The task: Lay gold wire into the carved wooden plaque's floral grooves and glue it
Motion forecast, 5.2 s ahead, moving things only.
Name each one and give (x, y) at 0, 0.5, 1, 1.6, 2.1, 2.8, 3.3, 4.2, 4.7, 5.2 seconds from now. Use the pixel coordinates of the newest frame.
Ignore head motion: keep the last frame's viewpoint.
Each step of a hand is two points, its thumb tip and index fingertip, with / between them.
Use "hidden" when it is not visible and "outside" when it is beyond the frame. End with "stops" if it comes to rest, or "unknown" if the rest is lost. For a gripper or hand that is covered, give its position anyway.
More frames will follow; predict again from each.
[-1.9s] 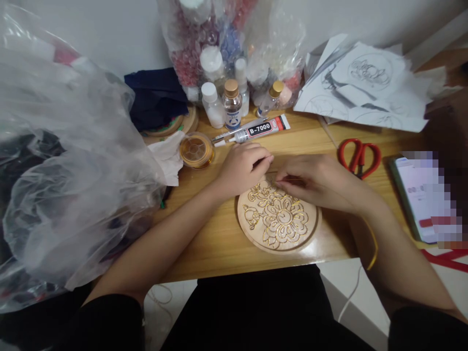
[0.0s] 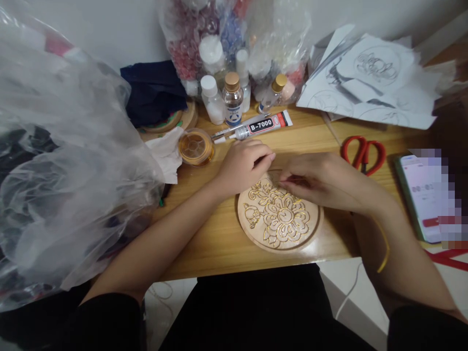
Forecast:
thin gold wire: (278, 171) (280, 169) (274, 171) (272, 171) (279, 155) (263, 163) (268, 170) (269, 174) (270, 174) (274, 171)
left hand: (272, 155)/(270, 165) (270, 155)/(269, 165) (273, 155)/(269, 165) (273, 155)/(270, 164) (269, 156)/(262, 170) (254, 161)/(262, 164) (258, 162)/(262, 165) (261, 186)/(268, 169) stops
right hand: (284, 183)/(284, 190) (285, 175)/(282, 180) (277, 182)/(275, 188) unknown

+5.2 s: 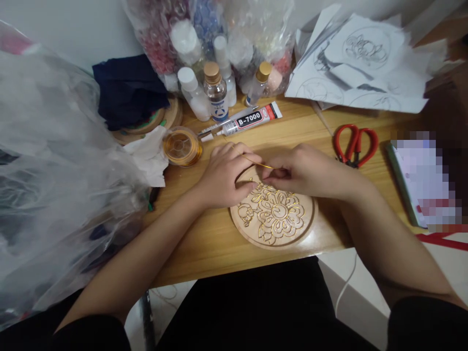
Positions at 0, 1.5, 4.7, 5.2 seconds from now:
left hand: (253, 183)/(260, 165) (255, 183)/(260, 166) (253, 180)/(262, 177) (251, 180)/(263, 176)

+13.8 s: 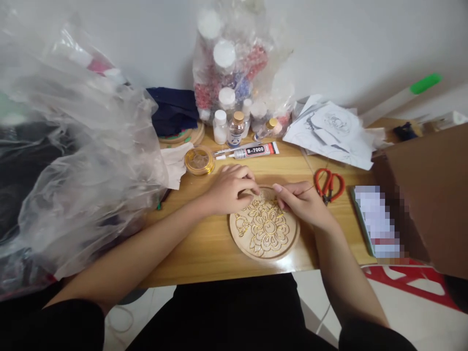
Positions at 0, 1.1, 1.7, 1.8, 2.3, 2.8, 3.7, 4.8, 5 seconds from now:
thin gold wire: (273, 187) (277, 190) (284, 191) (283, 190) (292, 188) (284, 191) (284, 193) (284, 198) (284, 198)
right hand: (272, 188)/(284, 210) (271, 188)/(280, 210) (273, 185)/(280, 206) (273, 183)/(280, 205) (284, 177)/(286, 203) (275, 182)/(280, 205) (270, 185)/(272, 202) (265, 187)/(267, 204) (264, 187)/(266, 204)

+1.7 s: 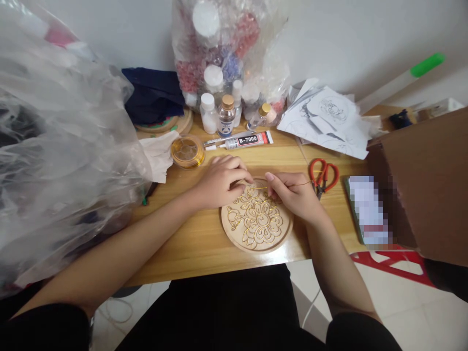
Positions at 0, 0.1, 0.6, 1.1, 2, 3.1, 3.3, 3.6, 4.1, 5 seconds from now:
left hand: (243, 184)/(251, 185) (242, 184)/(251, 185) (242, 183)/(250, 185) (243, 181)/(252, 184) (242, 182)/(251, 182) (241, 181)/(252, 179) (240, 181)/(251, 179) (241, 182)/(250, 181) (244, 182)/(251, 180) (241, 181)/(252, 166)
right hand: (265, 176)/(272, 198) (266, 174)/(273, 197) (277, 167)/(279, 194) (268, 173)/(273, 197) (262, 176)/(264, 194) (257, 179)/(260, 196) (256, 179)/(258, 196) (260, 178)/(261, 195) (263, 175)/(262, 194) (275, 161)/(272, 182)

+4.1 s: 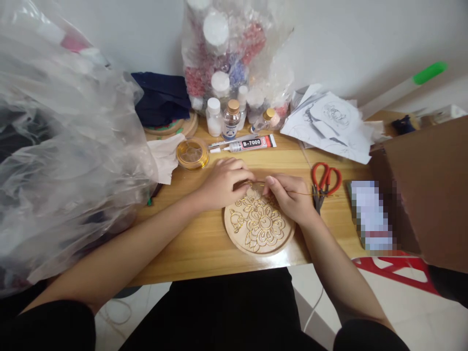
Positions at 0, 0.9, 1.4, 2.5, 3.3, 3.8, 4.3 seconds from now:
thin gold wire: (284, 190) (283, 177) (286, 176) (281, 178) (279, 179) (278, 178) (281, 175)
left hand: (247, 184)/(255, 183) (244, 184)/(256, 169) stops
right hand: (266, 178)/(265, 197) (279, 164)/(275, 185) (288, 161)/(286, 186) (278, 165)/(280, 188) (270, 167)/(273, 189) (267, 166)/(270, 186) (281, 161)/(279, 185)

